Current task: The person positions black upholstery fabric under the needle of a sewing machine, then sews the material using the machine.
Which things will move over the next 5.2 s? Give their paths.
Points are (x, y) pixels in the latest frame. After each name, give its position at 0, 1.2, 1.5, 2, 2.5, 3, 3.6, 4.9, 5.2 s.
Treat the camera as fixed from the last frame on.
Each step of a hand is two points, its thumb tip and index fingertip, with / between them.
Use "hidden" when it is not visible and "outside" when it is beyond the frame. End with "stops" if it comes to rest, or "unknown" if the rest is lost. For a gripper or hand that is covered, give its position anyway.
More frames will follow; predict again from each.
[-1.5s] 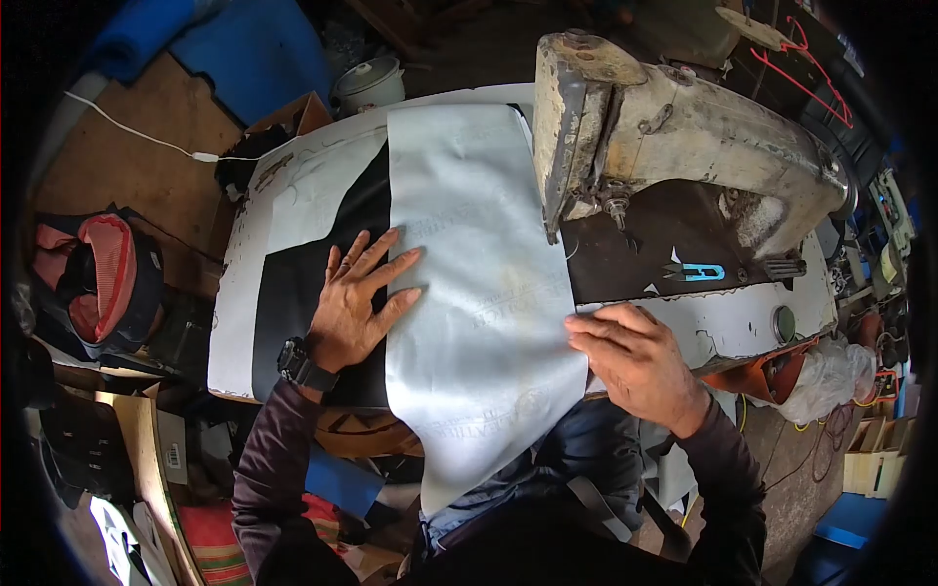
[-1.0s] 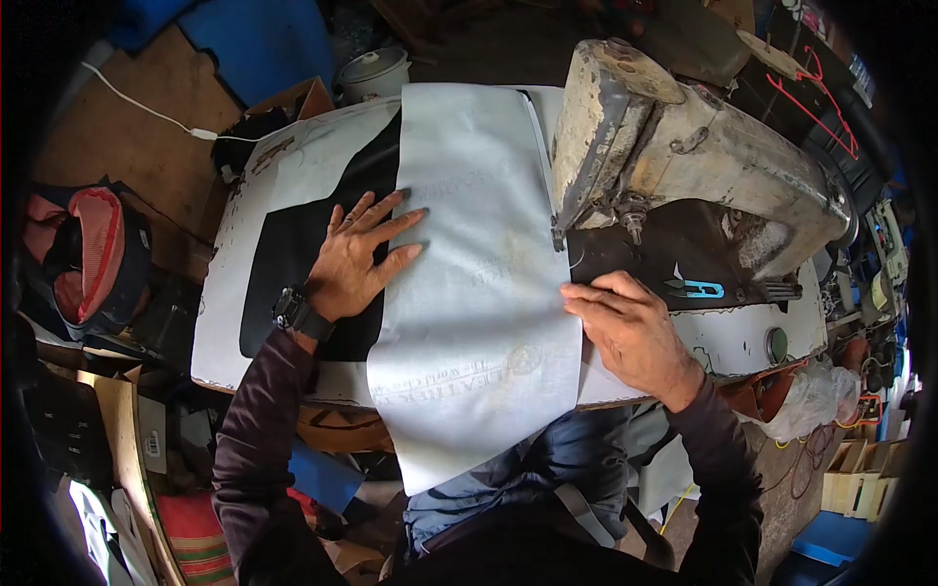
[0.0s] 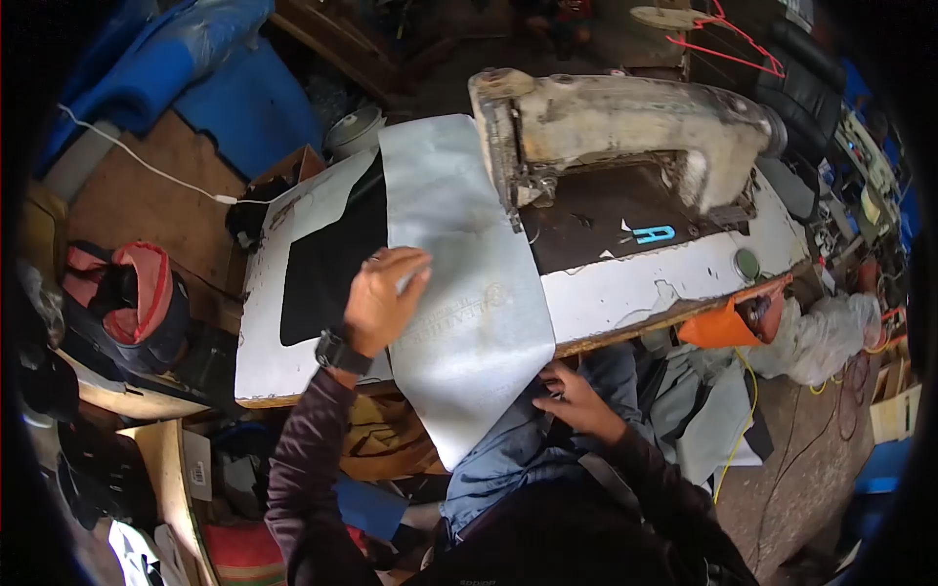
blue thread snips: (649, 234) (632, 226) (585, 235) (539, 246) (540, 253) (549, 256) (549, 272) (638, 232) (638, 232)
left hand: (423, 274)/(425, 258) (527, 310)/(527, 289) (519, 307)/(526, 286) (520, 310)/(527, 286) (519, 313)/(527, 288) (518, 309)/(525, 287) (517, 311)/(524, 289) (399, 376)/(403, 364) (456, 304)/(458, 274)
right hand: (535, 394)/(535, 374) (653, 234)/(637, 221) (597, 247)/(589, 228) (548, 250)/(557, 241) (545, 257)/(560, 247) (554, 263)/(568, 252) (553, 277)/(568, 266) (566, 329)/(539, 294) (560, 311)/(540, 272)

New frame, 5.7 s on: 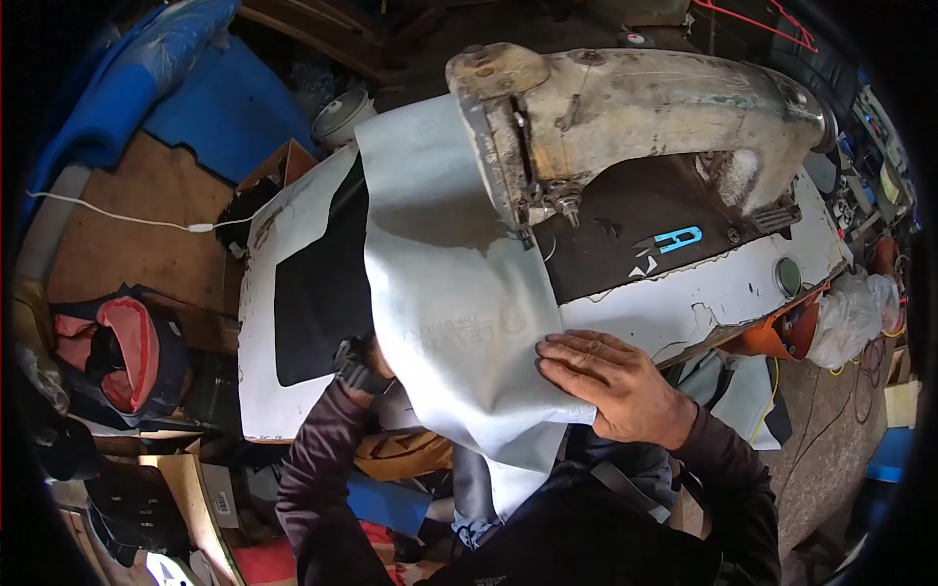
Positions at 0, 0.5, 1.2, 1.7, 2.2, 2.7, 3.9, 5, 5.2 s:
black upholstery fabric with white backing: (437, 290) (431, 291) (431, 284) (429, 286) (429, 291) (426, 295) (408, 311) (402, 343) (408, 354)
left hand: (429, 353)/(442, 316) (441, 346)/(452, 306) (438, 320)/(449, 283) (431, 310)/(444, 274) (439, 308)/(451, 272) (442, 314)/(457, 283) (433, 360)/(454, 325) (474, 381)/(473, 326) (487, 391)/(486, 333)
right hand: (584, 394)/(546, 365) (593, 394)/(547, 367) (572, 371)/(538, 343) (546, 392)/(511, 346) (550, 394)/(512, 346) (545, 383)/(513, 343) (540, 373)/(503, 323) (531, 367)/(506, 316) (535, 358)/(512, 307)

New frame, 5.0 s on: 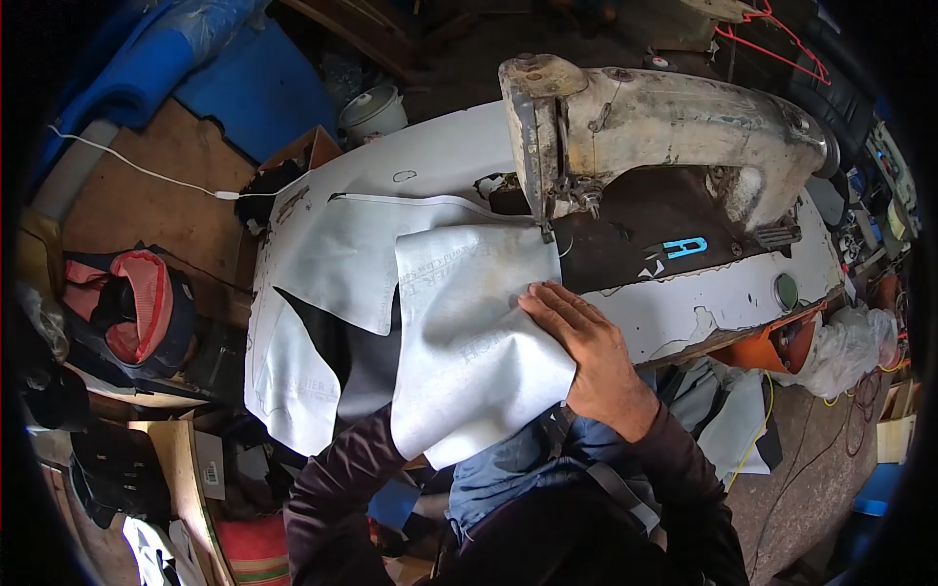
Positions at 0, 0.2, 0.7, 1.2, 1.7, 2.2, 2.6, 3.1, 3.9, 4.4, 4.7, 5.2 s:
black upholstery fabric with white backing: (425, 315) (430, 326) (437, 330) (439, 331) (443, 331) (449, 336) (452, 353) (480, 384) (482, 376) (466, 348) (461, 336) (458, 318)
left hand: (491, 356)/(492, 308) (502, 366)/(503, 316) (484, 396)/(480, 335) (490, 367)/(503, 335) (502, 364)/(521, 334) (484, 397)/(500, 365) (425, 375)/(394, 326) (426, 371)/(392, 314) (560, 386)/(580, 368) (436, 362)/(440, 332) (428, 371)/(425, 330) (424, 354)/(423, 315)
right hand: (544, 348)/(526, 297) (548, 340)/(533, 289) (550, 341)/(522, 291) (568, 336)/(534, 294) (560, 338)/(533, 290) (588, 326)/(569, 289) (552, 429)/(551, 415) (584, 473)/(601, 491) (619, 432)/(625, 413) (599, 382)/(586, 367) (593, 386)/(585, 375) (594, 372)/(583, 358)

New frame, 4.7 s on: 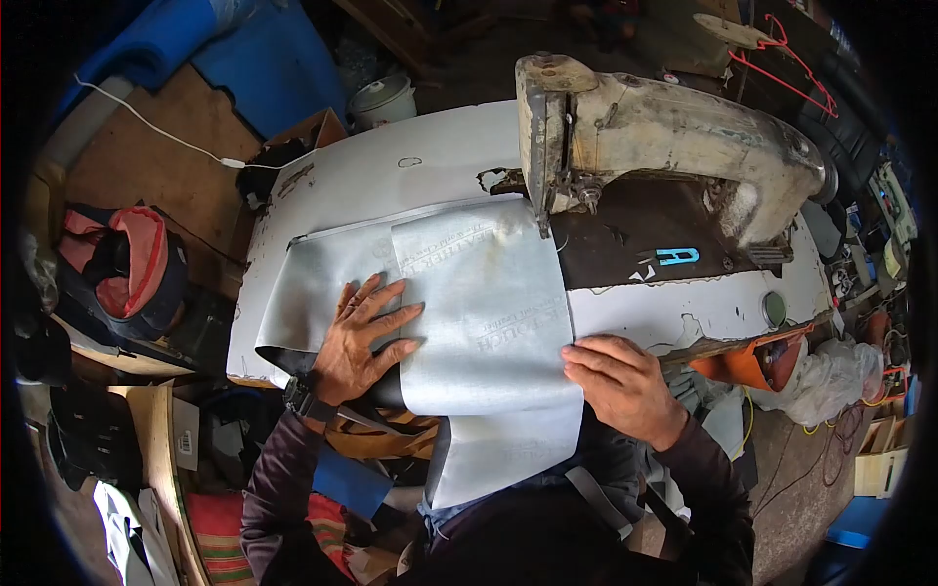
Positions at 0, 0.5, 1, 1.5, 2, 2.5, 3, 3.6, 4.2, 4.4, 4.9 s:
black upholstery fabric with white backing: (451, 319) (450, 301) (449, 287) (444, 276) (439, 285) (435, 288) (436, 299) (444, 301) (460, 354) (457, 350) (446, 318)
left hand: (415, 352)/(416, 311) (413, 335)/(415, 296) (413, 302)/(416, 265) (412, 257)/(415, 227) (413, 243)/(413, 215) (413, 240)/(410, 212) (413, 240)/(409, 212) (516, 353)/(535, 326) (554, 453)/(566, 455) (553, 448)/(566, 450) (476, 336)/(485, 306)
right hand: (577, 380)/(570, 368) (579, 367)/(570, 351) (579, 331)/(565, 311) (565, 284)/(556, 267) (560, 323)/(546, 300) outside outside (516, 444)/(509, 430) (608, 464)/(619, 460) (618, 396)/(615, 375) (583, 384)/(573, 369)

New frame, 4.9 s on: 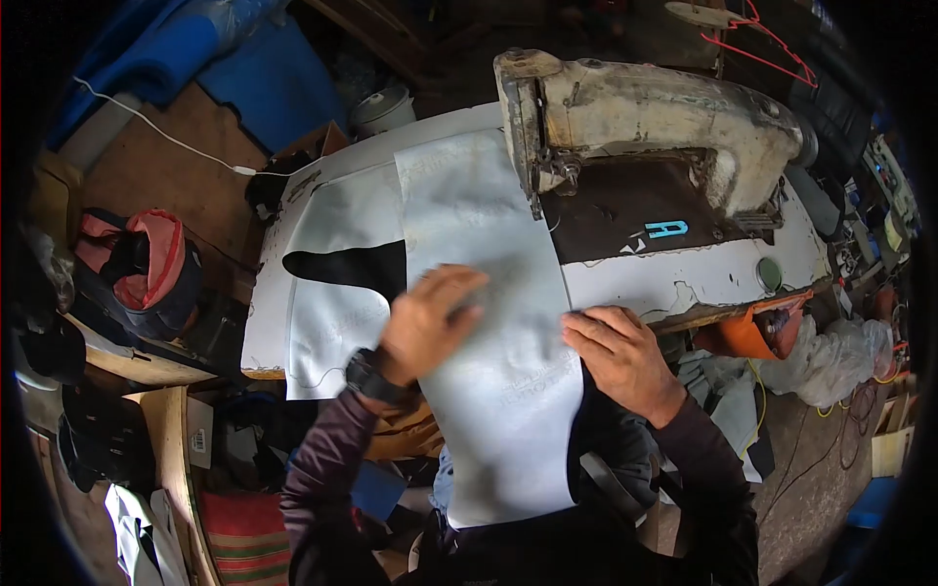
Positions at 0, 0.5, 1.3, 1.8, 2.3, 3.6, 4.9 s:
black upholstery fabric with white backing: (447, 293) (447, 265) (447, 248) (448, 237) (450, 244) (447, 222) (437, 229)
blue thread snips: (661, 230) (661, 230) (661, 230) (661, 230) (661, 230) (564, 226) (565, 236)
left hand: (476, 309)/(482, 280) (425, 307)/(427, 274) (423, 262)/(426, 236) (419, 229)/(423, 209) (418, 214)/(422, 198) (532, 330)/(543, 300) (533, 328)/(542, 299)
right hand: (581, 350)/(570, 335) (579, 351)/(572, 338) (573, 299)/(562, 282) (562, 260)/(552, 248) (561, 259)/(552, 249) (567, 234)/(580, 226) (569, 246)/(584, 238)

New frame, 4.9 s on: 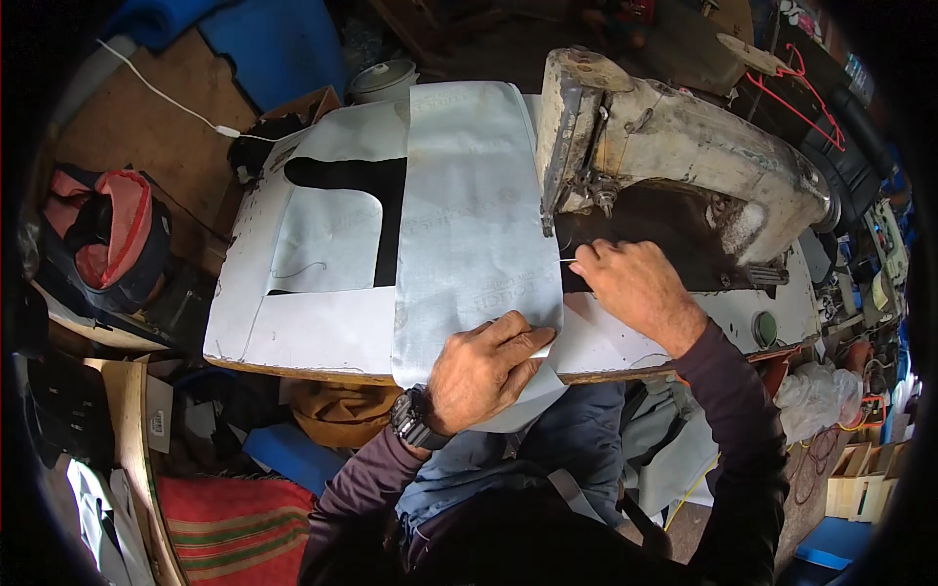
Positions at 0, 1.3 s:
blue thread snips: (576, 261) (655, 290)
right hand: (580, 272)/(597, 266) (625, 311)/(632, 273)

